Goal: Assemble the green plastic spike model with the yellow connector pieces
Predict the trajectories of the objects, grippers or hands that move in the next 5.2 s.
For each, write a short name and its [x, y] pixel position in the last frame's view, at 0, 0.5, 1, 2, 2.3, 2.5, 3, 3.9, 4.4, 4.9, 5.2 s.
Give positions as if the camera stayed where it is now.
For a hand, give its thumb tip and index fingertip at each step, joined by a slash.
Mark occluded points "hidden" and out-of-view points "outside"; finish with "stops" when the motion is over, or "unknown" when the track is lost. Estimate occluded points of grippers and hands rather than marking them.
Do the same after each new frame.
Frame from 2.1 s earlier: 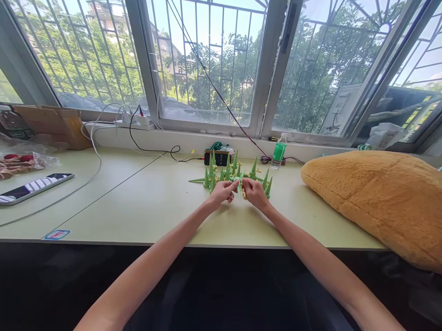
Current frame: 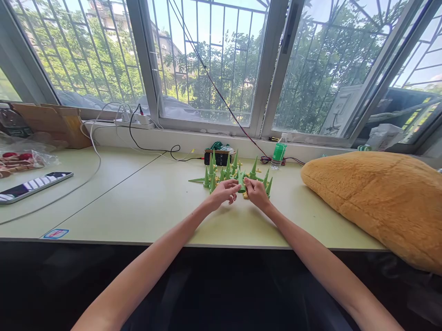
left hand: [244, 187]/[241, 186] [242, 190]/[244, 183] [240, 178]/[239, 194] [243, 189]/[240, 185] [240, 179]/[241, 193] [238, 175]/[243, 193] [242, 181]/[242, 189] [244, 191]/[247, 186] [241, 184]/[240, 189] stops
right hand: [245, 178]/[251, 191] [245, 178]/[250, 193] [246, 177]/[247, 190] [246, 176]/[247, 190] [247, 176]/[248, 189] [245, 177]/[247, 190] [245, 178]/[249, 190] [246, 178]/[250, 193] [243, 179]/[247, 192] [241, 182]/[246, 193] [240, 185]/[246, 195]

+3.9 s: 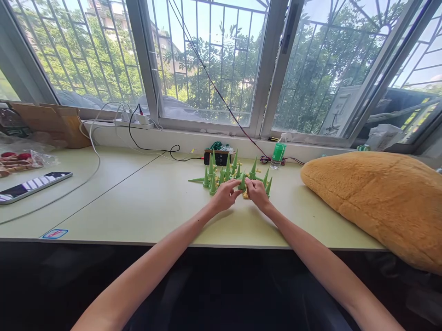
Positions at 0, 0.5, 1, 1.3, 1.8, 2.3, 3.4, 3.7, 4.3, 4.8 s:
green plastic cone spike: [242, 184] [240, 185] [238, 187] [237, 189] [235, 192] [234, 191] [236, 181] [235, 185] stops
left hand: [244, 190]/[247, 186] [241, 184]/[240, 189] [241, 183]/[238, 190] [242, 184]/[241, 191] [241, 184]/[238, 194] [239, 185]/[235, 194] stops
right hand: [246, 177]/[250, 193] [243, 179]/[246, 192] [240, 182]/[246, 193] [240, 185]/[246, 195] [236, 191]/[244, 198] [235, 190]/[244, 197] [246, 178]/[248, 189] [246, 181]/[245, 186] [245, 188]/[241, 188] [245, 188]/[242, 187]

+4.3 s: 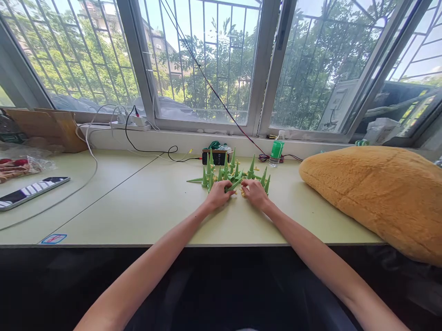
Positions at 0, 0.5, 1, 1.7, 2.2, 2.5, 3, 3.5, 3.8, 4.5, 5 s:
small yellow connector piece: hidden hidden [243, 190] [242, 190] [239, 187] [237, 185] [234, 182] [234, 180] [237, 180] stops
left hand: [235, 191]/[233, 190] [238, 190]/[232, 192] [237, 188]/[234, 193] [238, 188]/[233, 189] [234, 178]/[232, 180] [232, 177]/[229, 182] [233, 178]/[229, 189] [233, 178]/[229, 189] [231, 176]/[229, 187] [236, 185]/[231, 189] [232, 184]/[228, 190]
right hand: [243, 187]/[240, 187] [244, 187]/[241, 186] [244, 187]/[241, 185] [242, 188]/[241, 190] [243, 188]/[241, 187] [242, 186]/[240, 185] [236, 183]/[232, 182] [235, 182]/[232, 182] [239, 179]/[236, 179] stops

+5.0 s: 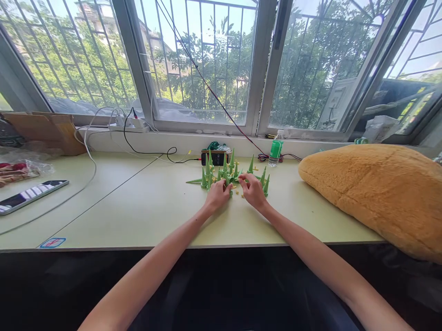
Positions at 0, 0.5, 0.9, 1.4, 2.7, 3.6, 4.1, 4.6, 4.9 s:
right hand: [240, 179]/[237, 179] [240, 180]/[236, 181] [237, 182]/[235, 183] [236, 184]/[234, 184] [235, 184]/[235, 187] [235, 182]/[236, 187] [235, 182]/[236, 187] [236, 180]/[239, 190] [234, 184]/[236, 189]

